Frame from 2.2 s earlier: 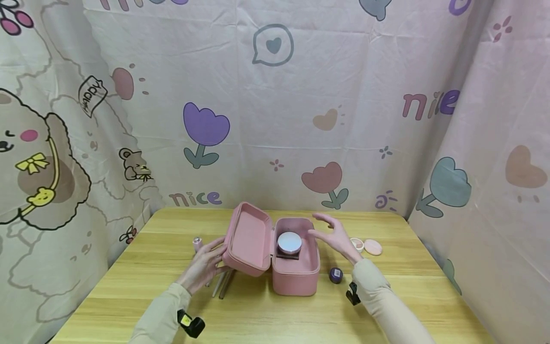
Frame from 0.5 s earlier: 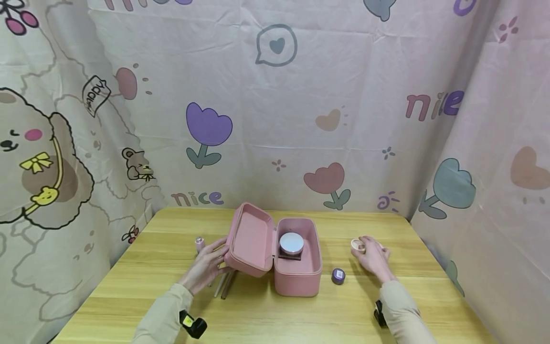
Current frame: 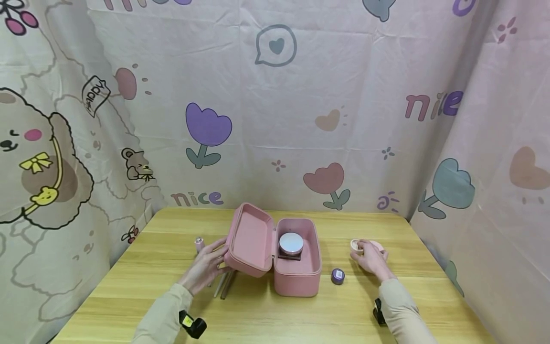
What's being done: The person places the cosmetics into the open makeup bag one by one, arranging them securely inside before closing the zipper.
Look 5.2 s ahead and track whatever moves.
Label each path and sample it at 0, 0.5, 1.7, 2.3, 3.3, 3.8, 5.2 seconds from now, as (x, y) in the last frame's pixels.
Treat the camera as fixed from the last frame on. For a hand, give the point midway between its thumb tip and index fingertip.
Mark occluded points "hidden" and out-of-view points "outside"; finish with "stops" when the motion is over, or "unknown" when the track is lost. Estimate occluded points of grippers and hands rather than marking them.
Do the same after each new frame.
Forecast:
small white jar with peach center: (357, 247) (355, 249) (354, 245) (350, 234) (323, 222) (310, 221) (297, 230)
right hand: (351, 251) (350, 257) (351, 248) (346, 235) (318, 223) (305, 221) (291, 232)

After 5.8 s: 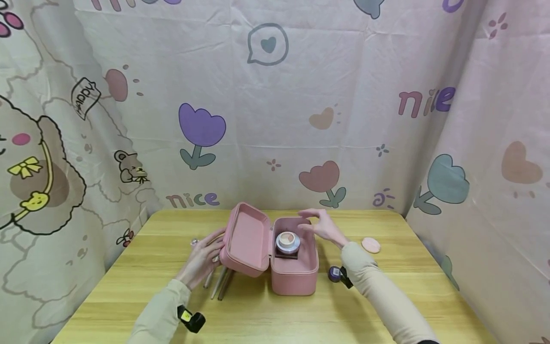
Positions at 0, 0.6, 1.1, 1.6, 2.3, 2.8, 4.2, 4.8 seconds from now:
small purple jar: (334, 274) (334, 274) (334, 274) (334, 274) (334, 274) (334, 274) (336, 247) (326, 233)
right hand: (294, 222) (329, 219) (352, 225) (369, 231) (360, 247) (337, 275) (332, 250) (322, 236)

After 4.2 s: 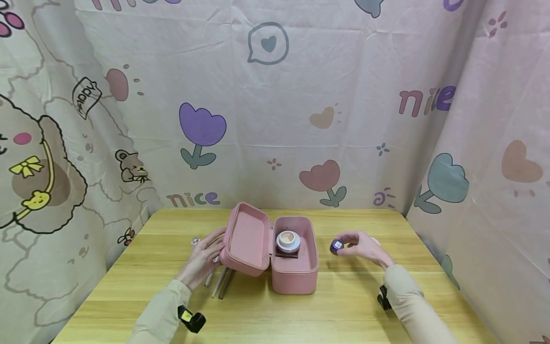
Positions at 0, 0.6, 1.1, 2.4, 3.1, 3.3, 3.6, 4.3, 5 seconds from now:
small purple jar: (336, 247) (327, 232) (309, 226) (281, 250) (282, 264) stops
right hand: (332, 250) (322, 235) (304, 228) (276, 253) (276, 254) (278, 253) (279, 249) (290, 241) (339, 224)

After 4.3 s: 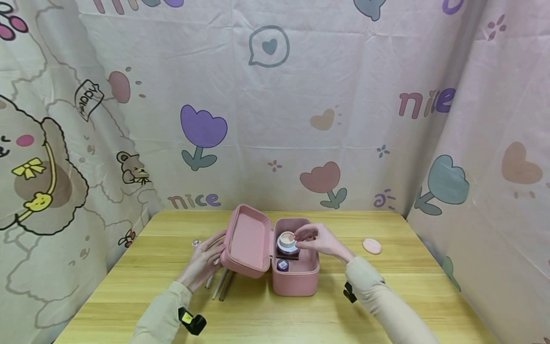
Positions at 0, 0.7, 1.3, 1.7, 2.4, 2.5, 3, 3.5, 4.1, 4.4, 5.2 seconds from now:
round pink powder puff: (372, 246) (372, 246) (372, 246) (372, 246) (371, 244) (371, 244) (369, 243) (364, 240) (350, 234) (343, 230) (320, 223)
right hand: (291, 243) (339, 226) (369, 237) (370, 242) (368, 244) (368, 244) (367, 243) (362, 241) (346, 236) (338, 232) (314, 223)

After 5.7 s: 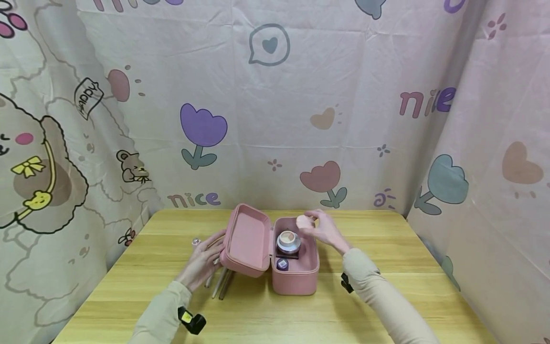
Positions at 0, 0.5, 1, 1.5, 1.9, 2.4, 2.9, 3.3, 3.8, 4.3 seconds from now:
pink makeup bag: (282, 254) (282, 254) (282, 254) (282, 254) (282, 254) (281, 253) (282, 253) (289, 250) (298, 246) (300, 245)
round pink powder puff: (304, 223) (294, 226) (288, 233) (291, 228) stops
left hand: (218, 240) (218, 240) (217, 240) (217, 240) (217, 240) (217, 240) (219, 239) (228, 234) (238, 231) (240, 229)
right hand: (298, 224) (286, 229) (283, 225) (308, 227) (312, 239) (310, 242) (311, 244) (318, 242) (327, 238) (327, 238)

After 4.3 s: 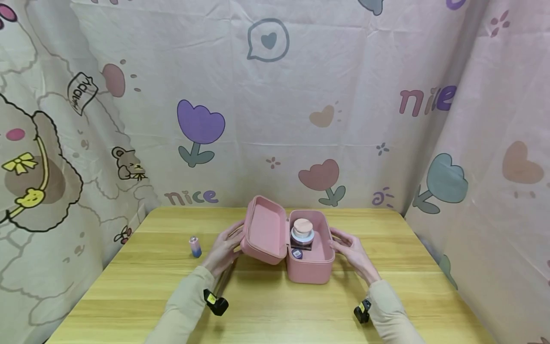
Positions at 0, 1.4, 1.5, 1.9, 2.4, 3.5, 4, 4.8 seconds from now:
rose gold makeup pencil: (226, 277) (224, 279) (224, 278) (226, 270) (225, 259) (249, 215) (288, 209) (306, 235)
left hand: (238, 228) (222, 269) (221, 267) (218, 261) (216, 247) (240, 199) (283, 195) (305, 230)

